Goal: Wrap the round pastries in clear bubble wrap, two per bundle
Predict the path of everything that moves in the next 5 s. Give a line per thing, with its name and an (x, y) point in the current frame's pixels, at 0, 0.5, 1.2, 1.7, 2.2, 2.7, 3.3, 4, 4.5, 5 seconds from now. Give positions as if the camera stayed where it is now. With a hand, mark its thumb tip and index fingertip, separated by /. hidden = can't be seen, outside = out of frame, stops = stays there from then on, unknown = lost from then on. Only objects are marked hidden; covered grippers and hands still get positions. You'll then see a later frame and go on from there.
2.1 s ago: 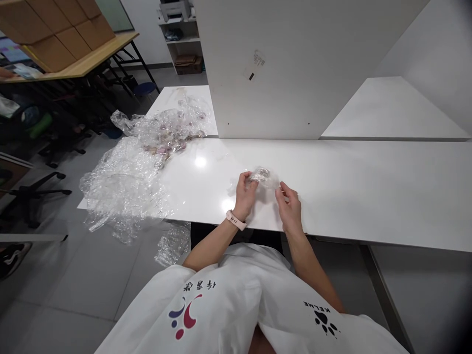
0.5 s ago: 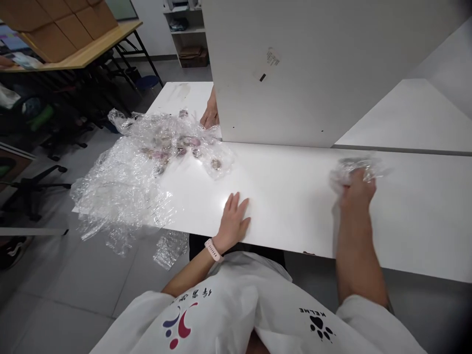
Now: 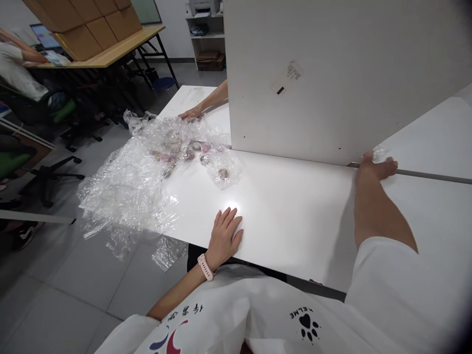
bubble-wrapped pastry bundle: (379, 180) (381, 162) (381, 162) (381, 162) hidden hidden hidden hidden hidden hidden
clear bubble wrap sheet: (225, 168) (231, 175) (271, 210) (273, 207) (264, 221) (282, 244) (267, 234) (280, 218) (297, 225) (285, 225)
round brown pastry: (223, 174) (231, 183) (252, 206) (255, 206) (215, 210) (229, 206) (256, 210) (264, 221) (289, 230) (280, 242)
round pink pastry: hidden hidden hidden hidden (253, 208) (253, 208) (270, 198) hidden hidden (286, 229)
left hand: (240, 231)/(244, 219) (234, 187)/(237, 189) (242, 218)/(242, 213) (261, 215)/(257, 207) (222, 225)/(225, 218) (234, 206)/(236, 202) (246, 201)/(253, 199) (254, 222)/(263, 221) (284, 224)/(288, 223) (274, 269)/(279, 248)

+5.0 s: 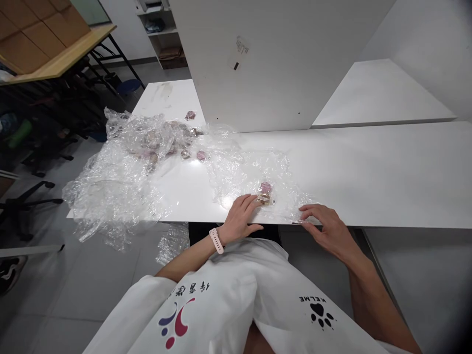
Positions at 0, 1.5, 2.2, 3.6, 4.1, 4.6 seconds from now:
clear bubble wrap sheet: (267, 187) (254, 193) (247, 193) (266, 189) hidden hidden
round brown pastry: (263, 199) (249, 198) (242, 195) (266, 184) hidden hidden
round pink pastry: (266, 187) (257, 198) (251, 194) (266, 193) hidden hidden
left hand: (262, 221)/(263, 203) (238, 198)/(241, 191) (236, 192)/(235, 184) (255, 191)/(253, 179) (233, 199)/(235, 188) (217, 170)/(212, 158)
right hand: (304, 219)/(303, 222) (246, 190)/(249, 191) (255, 186)/(255, 181) (275, 181)/(275, 184) unknown

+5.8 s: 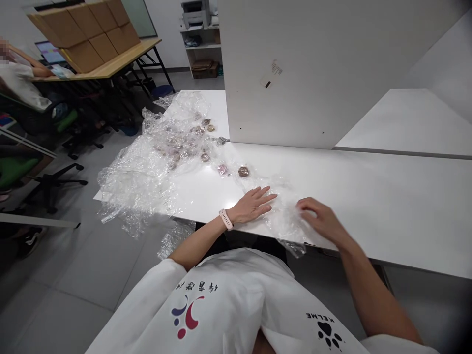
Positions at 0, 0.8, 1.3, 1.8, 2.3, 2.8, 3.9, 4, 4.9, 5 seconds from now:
clear bubble wrap sheet: (280, 211) (291, 196) (291, 196) (291, 196) (302, 212) (296, 215) (266, 195) (264, 195) (264, 200) (263, 200)
round pink pastry: (223, 170) hidden hidden hidden hidden hidden (258, 205) (259, 207) (258, 203) (257, 203)
round dark brown pastry: (244, 172) (223, 167) hidden hidden hidden hidden (251, 203) (246, 207) (246, 195) (246, 192)
left hand: (272, 206)/(278, 196) (223, 172)/(229, 168) (221, 169)/(225, 170) (244, 174)/(254, 164) (278, 216)/(286, 193) (274, 225)/(280, 207) (247, 218)/(253, 201) (247, 217)/(250, 203) (237, 195)/(240, 184) (240, 194)/(244, 184)
right hand: (301, 209)/(300, 210) (256, 219)/(252, 206) (255, 219)/(248, 209) (244, 223)/(239, 212) (328, 236)/(338, 232) (327, 244)/(331, 250) (258, 212)/(252, 201) (260, 210)/(254, 203) (263, 212)/(263, 207) (261, 211)/(262, 207)

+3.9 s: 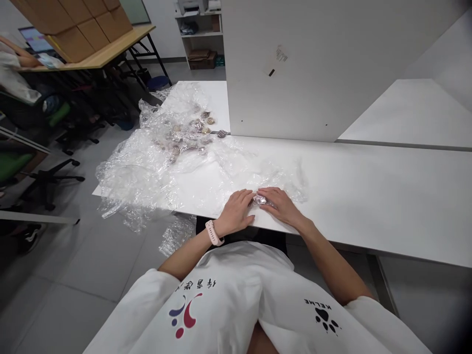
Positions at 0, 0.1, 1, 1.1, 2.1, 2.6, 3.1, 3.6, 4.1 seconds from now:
clear bubble wrap sheet: (271, 189) (269, 189) (268, 194) (267, 194) (290, 201) (371, 127) (355, 132) stops
round pink pastry: (261, 200) (262, 202) (261, 197) (260, 197) (291, 205) (364, 129) (347, 134) stops
round dark brown pastry: (254, 198) (249, 202) (248, 189) (249, 186) (282, 201) (377, 122) (357, 127) stops
clear bubble wrap sheet: hidden hidden (230, 158) (230, 158) (230, 158) (230, 158) (230, 158) (259, 188) (281, 189)
left hand: (250, 212)/(255, 196) (249, 211)/(252, 197) (239, 190)/(241, 179) (243, 188)/(246, 178) (277, 204)/(277, 197) (247, 211)/(248, 194) (242, 183)/(236, 169) (294, 225)/(295, 210) (224, 161)/(225, 156)
right hand: (261, 206)/(255, 195) (262, 204)/(256, 197) (265, 207)/(266, 202) (263, 206)/(265, 202) (283, 205)/(280, 199) (381, 120)/(374, 118) unknown

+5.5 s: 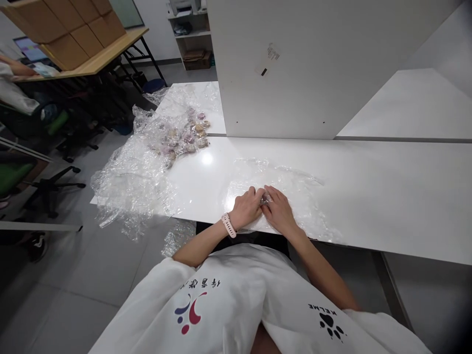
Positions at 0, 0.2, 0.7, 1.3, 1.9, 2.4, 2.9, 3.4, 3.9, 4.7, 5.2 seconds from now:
clear bubble wrap sheet: (284, 197) (284, 197) (283, 206) (268, 196) (274, 194) (271, 198) (262, 202) (261, 200) (273, 207) (332, 145) (354, 122)
round dark purple pastry: (265, 199) (263, 200) (260, 205) (260, 205) (258, 203) (259, 199) (260, 203) (257, 196) (281, 209) hidden hidden
round brown pastry: hidden hidden (249, 211) (249, 211) (245, 203) (246, 204) (244, 206) (242, 201) (265, 205) hidden hidden
clear bubble wrap sheet: hidden hidden hidden hidden hidden hidden hidden hidden hidden (153, 128) (150, 97)
left hand: (259, 206)/(265, 196) (259, 210)/(264, 196) (238, 227)/(241, 227) (237, 192)/(237, 188) (245, 203)/(246, 193) (242, 212)/(252, 200) (242, 193)/(239, 187) (239, 197)/(240, 184) (272, 203)/(275, 200) (154, 130)/(150, 127) (178, 137)/(165, 127)
right hand: (265, 205)/(261, 193) (279, 235)/(276, 219) (300, 233)/(295, 231) (294, 201)/(294, 207) (264, 206)/(257, 198) (265, 204)/(265, 198) (270, 197)/(270, 197) (269, 208)/(269, 200) (271, 209)/(267, 195) unknown

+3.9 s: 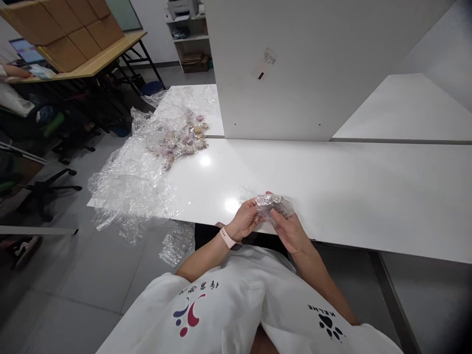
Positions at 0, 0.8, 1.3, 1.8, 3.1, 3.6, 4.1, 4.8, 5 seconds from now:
clear bubble wrap sheet: (271, 206) (325, 149) (348, 124) (348, 124) (348, 124) hidden hidden hidden hidden
clear bubble wrap sheet: hidden (151, 130) (149, 99) (279, 183) (269, 198) stops
left hand: (270, 203)/(273, 200) (152, 131)/(148, 128) (176, 138)/(164, 129) (252, 210)/(238, 199) (206, 155)/(198, 141) (221, 169)/(217, 155) unknown

